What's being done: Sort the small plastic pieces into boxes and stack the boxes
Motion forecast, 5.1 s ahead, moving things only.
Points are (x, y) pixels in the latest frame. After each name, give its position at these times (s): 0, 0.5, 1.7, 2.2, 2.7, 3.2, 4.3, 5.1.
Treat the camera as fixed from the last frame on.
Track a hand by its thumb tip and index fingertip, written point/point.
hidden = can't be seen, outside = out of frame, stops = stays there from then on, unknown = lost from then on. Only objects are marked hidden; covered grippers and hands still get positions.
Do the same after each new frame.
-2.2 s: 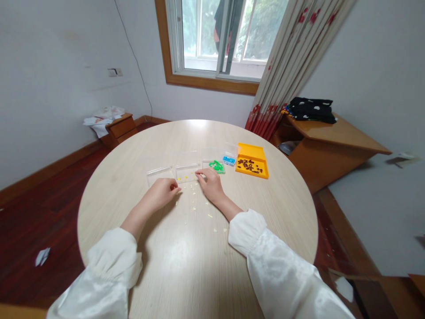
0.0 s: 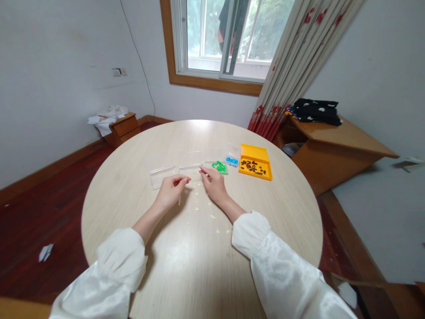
small yellow plastic piece: (201, 168) (189, 177) hidden hidden hidden hidden hidden hidden
left hand: (188, 178)/(191, 181) (179, 173)/(183, 176) (186, 191)/(194, 187) (191, 192)/(194, 191) (186, 188)/(189, 188) (185, 190)/(190, 189) (193, 191)/(194, 190) (188, 181)/(184, 193)
right hand: (202, 174)/(197, 168) (209, 171)/(204, 162) (213, 194)/(209, 192) (215, 202)/(207, 199) (208, 198)/(202, 197) (200, 202)/(196, 198) (208, 188)/(206, 188) (209, 186)/(208, 192)

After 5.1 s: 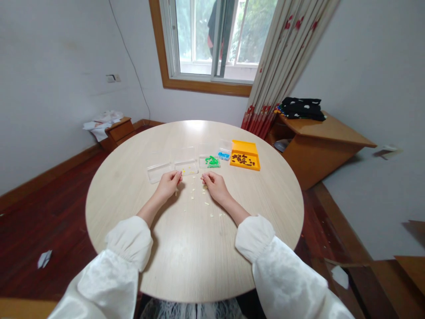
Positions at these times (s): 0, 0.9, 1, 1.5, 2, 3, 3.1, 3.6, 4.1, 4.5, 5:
left hand: (183, 171)/(180, 182) (162, 166)/(163, 162) (171, 168)/(173, 171) (196, 183)/(193, 182) (159, 168)/(163, 167) (191, 183)/(193, 179) (196, 186)/(197, 182) (178, 174)/(181, 173) (170, 172)/(167, 163) (198, 189)/(199, 187) (196, 185)/(197, 187)
right hand: (202, 174)/(202, 181) (201, 179)/(200, 176) (199, 180)/(199, 176) (194, 185)/(192, 181) (203, 184)/(197, 184) (200, 183)/(197, 185) (197, 183)/(193, 184) (203, 182)/(199, 182) (201, 187)/(200, 189) (194, 186)/(197, 186) (197, 185)/(199, 185)

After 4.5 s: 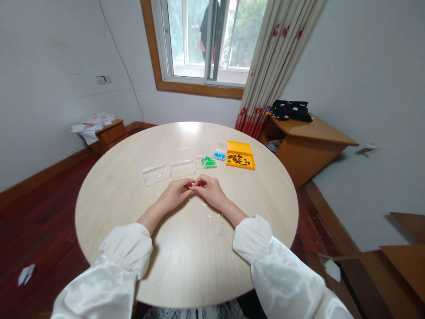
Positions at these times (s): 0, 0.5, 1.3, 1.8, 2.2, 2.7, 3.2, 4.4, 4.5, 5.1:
left hand: (195, 190)/(196, 188) (193, 186)/(194, 188) (175, 173)/(175, 177) (153, 165)/(154, 169) (156, 163)/(150, 175) (196, 185)/(194, 191) (192, 183)/(193, 179) (162, 163)/(157, 178) (181, 174)/(175, 183) (193, 191)/(194, 189)
right hand: (191, 187)/(194, 187) (194, 186)/(196, 186) (200, 193)/(196, 193) (201, 187)/(194, 185) (203, 182)/(197, 176) (193, 188)/(188, 182) (194, 186)/(188, 178) (195, 188)/(192, 189) stops

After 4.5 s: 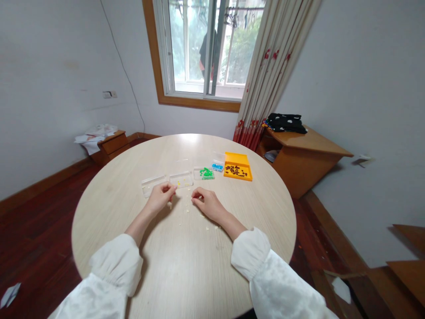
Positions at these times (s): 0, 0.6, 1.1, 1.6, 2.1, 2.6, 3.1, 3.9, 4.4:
small pale yellow plastic piece: (187, 211) (187, 211) (187, 211) (187, 210) (191, 197) (191, 198) (162, 182) hidden hidden
left hand: (179, 186)/(174, 194) (191, 202)/(192, 201) (183, 188)/(179, 188) (156, 181)/(155, 180) (189, 195)/(186, 194) (194, 200)/(192, 200) (167, 178)/(164, 180) (157, 180)/(156, 180) (193, 203)/(192, 196)
right hand: (193, 201)/(191, 200) (190, 200)/(192, 199) (189, 206)/(186, 205) (188, 211)/(186, 212) (192, 199)/(190, 197) (191, 199)/(193, 197) (197, 196)/(192, 195) (193, 200)/(188, 202) (194, 195)/(190, 195)

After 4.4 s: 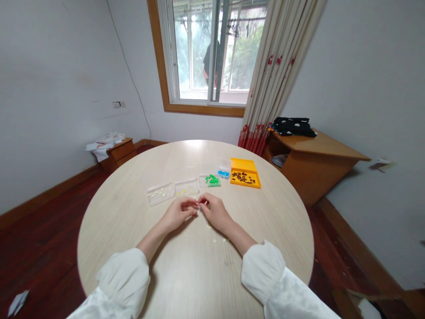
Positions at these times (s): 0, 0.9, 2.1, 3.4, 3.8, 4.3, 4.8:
left hand: (199, 213)/(198, 206) (170, 184)/(169, 189) (197, 208)/(197, 208) (195, 206)/(195, 201) (196, 206)/(196, 208) (155, 188)/(155, 193) (153, 186)/(154, 197)
right hand: (200, 205)/(197, 204) (193, 220)/(190, 218) (193, 204)/(194, 211) (195, 205)/(194, 207) (195, 205)/(191, 209) (208, 231)/(204, 226) (210, 226)/(207, 228)

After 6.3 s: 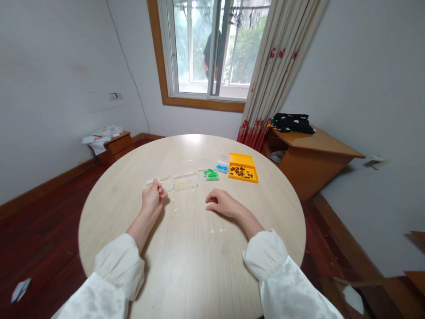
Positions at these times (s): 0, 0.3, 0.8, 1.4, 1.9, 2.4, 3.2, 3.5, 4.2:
small pale yellow plastic piece: (212, 231) (212, 231) (212, 231) (212, 231) (212, 231) (209, 230) (203, 205) (197, 199) (157, 180)
small pale yellow plastic piece: (207, 207) (206, 204) (198, 197) (190, 190) (156, 183) hidden hidden hidden hidden
left hand: (158, 177)/(160, 185) (150, 178)/(154, 188) (197, 202)/(198, 194) (190, 191)/(189, 195) (156, 177)/(157, 186) (146, 175)/(150, 187) (196, 203)/(193, 202) (200, 206)/(199, 200) (158, 172)/(161, 185)
right hand: (207, 208)/(207, 204) (207, 203)/(207, 204) (196, 194)/(198, 199) (196, 207)/(197, 208) (213, 238)/(207, 232) (209, 232)/(209, 230) (205, 205)/(202, 207) (196, 200)/(197, 200) (223, 236)/(216, 228)

